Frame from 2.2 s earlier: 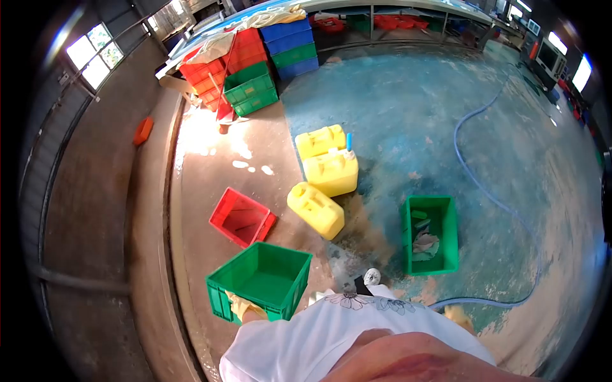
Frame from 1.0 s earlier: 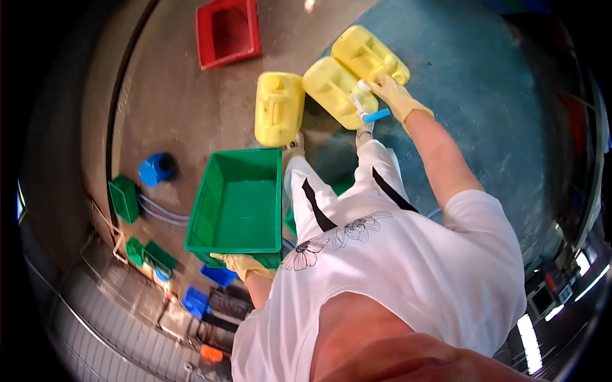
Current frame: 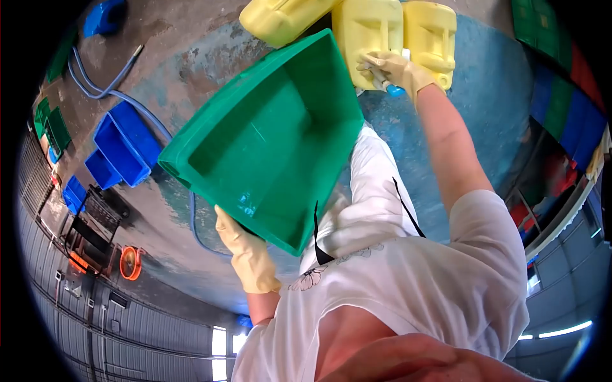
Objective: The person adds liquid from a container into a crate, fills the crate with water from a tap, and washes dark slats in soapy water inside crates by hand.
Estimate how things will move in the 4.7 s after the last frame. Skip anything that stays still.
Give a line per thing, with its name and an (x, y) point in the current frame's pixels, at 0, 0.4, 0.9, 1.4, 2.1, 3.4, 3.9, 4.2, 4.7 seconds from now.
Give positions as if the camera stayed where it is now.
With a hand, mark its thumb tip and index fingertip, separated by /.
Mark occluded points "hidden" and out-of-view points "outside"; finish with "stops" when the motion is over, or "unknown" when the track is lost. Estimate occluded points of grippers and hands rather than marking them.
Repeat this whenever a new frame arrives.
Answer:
green plastic crate: (268, 143) (263, 138) (263, 129) (275, 103) (277, 113) (275, 100) (274, 86) (275, 89) (276, 97)
white hand pump with blue handle: (386, 84) (405, 80) (389, 82) (394, 82) (391, 90) (388, 82) (409, 101) (388, 86) (413, 105)
left hand: (211, 204)/(237, 190) (203, 182)/(228, 174) (193, 162)/(220, 155) (175, 162)/(205, 150) (167, 163)/(192, 155) (215, 165)/(185, 138) (167, 136)/(184, 120) (179, 131)/(190, 118) (163, 126)/(205, 120)
right hand: (366, 63)/(363, 65) (355, 66)/(368, 63) (398, 97)/(404, 96) (404, 91)/(402, 88) (363, 66)/(362, 67) (403, 97)/(409, 99) (429, 142)/(438, 143) (398, 108)/(406, 110) (439, 150)/(454, 154)

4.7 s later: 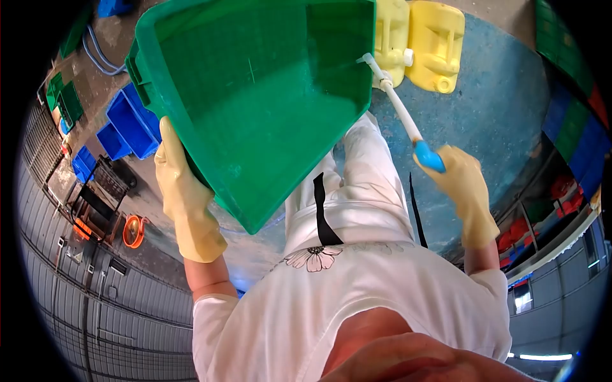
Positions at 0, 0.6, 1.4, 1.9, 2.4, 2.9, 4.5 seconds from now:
green plastic crate: (256, 98) (256, 98) (255, 96) (254, 98) (255, 96) (252, 98) (104, 203)
white hand pump with blue handle: (398, 107) (382, 80) (386, 85) (401, 105) (384, 82) hidden hidden
left hand: (162, 124)/(198, 117) (159, 123)/(193, 113) (158, 118)/(189, 109) (158, 115)/(191, 107) (156, 117)/(185, 108) (156, 113)/(187, 109) (110, 240)/(113, 224)
right hand: (418, 154)/(436, 160) (388, 99)/(398, 112) (397, 109)/(407, 119) (425, 147)/(437, 155) (405, 106)/(408, 108) (353, 80)/(357, 66) outside

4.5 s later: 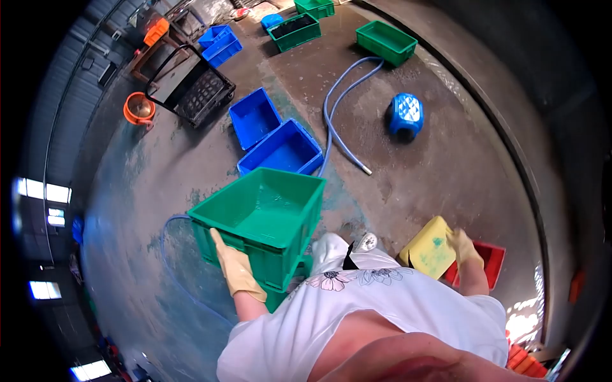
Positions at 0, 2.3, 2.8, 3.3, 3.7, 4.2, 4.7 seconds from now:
green plastic crate: (260, 222) (278, 6) (275, 3) (273, 0) outside stops
left hand: (212, 230)/(227, 225) (260, 3)/(264, 4) (260, 2)/(261, 3) outside outside outside outside
right hand: (445, 235)/(447, 235) (354, 14)/(356, 15) (286, 2)/(285, 0) (282, 0)/(283, 1) outside outside/(281, 2) outside/(280, 1)

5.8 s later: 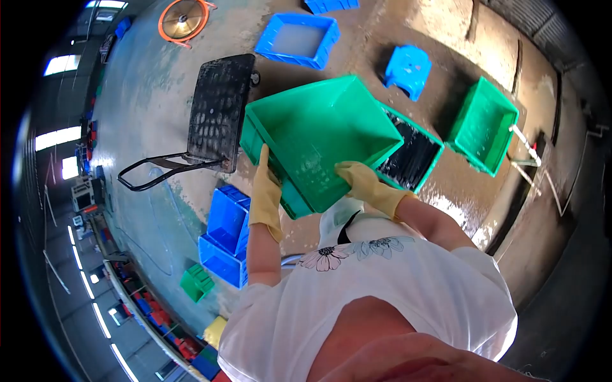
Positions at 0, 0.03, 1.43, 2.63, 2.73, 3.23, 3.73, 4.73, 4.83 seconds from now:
green plastic crate: (320, 141) (313, 138) (169, 98) (148, 56) (145, 51) (143, 29) outside outside outside
left hand: (265, 156)/(265, 147) (258, 152)/(262, 146) (136, 123)/(144, 122) (121, 74)/(128, 73) (120, 68)/(127, 67) (123, 38)/(129, 39) (135, 7)/(142, 5) outside outside
right hand: (346, 189)/(342, 176) (343, 182)/(340, 166) (339, 33)/(342, 34) (281, 17)/(286, 17) (255, 0)/(259, 1) outside outside outside outside

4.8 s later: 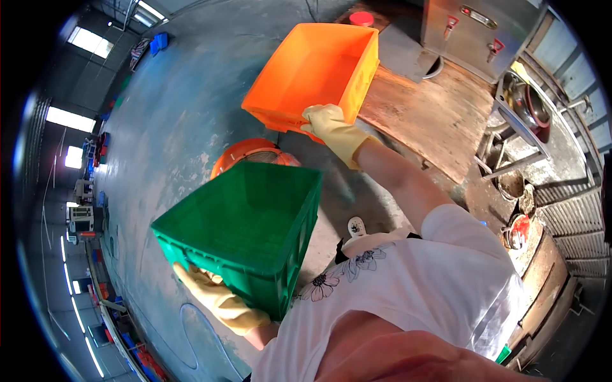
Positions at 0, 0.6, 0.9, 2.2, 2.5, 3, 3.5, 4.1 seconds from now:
green plastic crate: (244, 232) (202, 202) (402, 89) (496, 75) (490, 75) (489, 83) (487, 89) (484, 89)
orange plastic crate: (314, 78) (336, 62) stops
left hand: (177, 268)/(193, 253) outside (299, 133)/(256, 20) (469, 49)/(471, 56) (458, 53)/(464, 62) (465, 77)/(466, 90) (474, 94)/(472, 111) (464, 89)/(464, 106)
right hand: (304, 129)/(313, 122) (444, 80)/(443, 80) (510, 84)/(508, 82) (481, 50)/(478, 47) (518, 73)/(510, 70) (482, 230)/(482, 231) (485, 209)/(482, 215) (487, 217)/(484, 223)

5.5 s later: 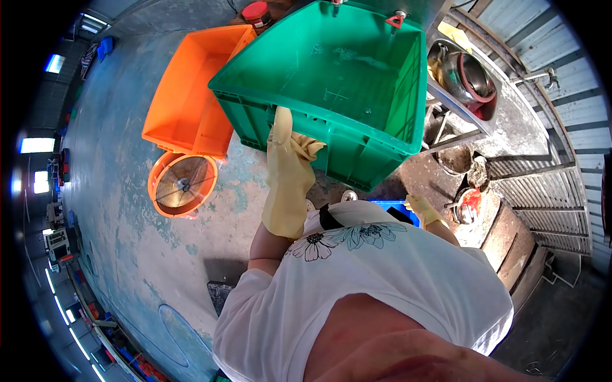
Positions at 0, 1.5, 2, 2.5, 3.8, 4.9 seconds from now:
left hand: (283, 105)/(292, 123) (281, 106)/(296, 109) (276, 109)/(293, 122) (283, 109)/(296, 121) (284, 112)/(290, 129) (277, 108)/(291, 107)

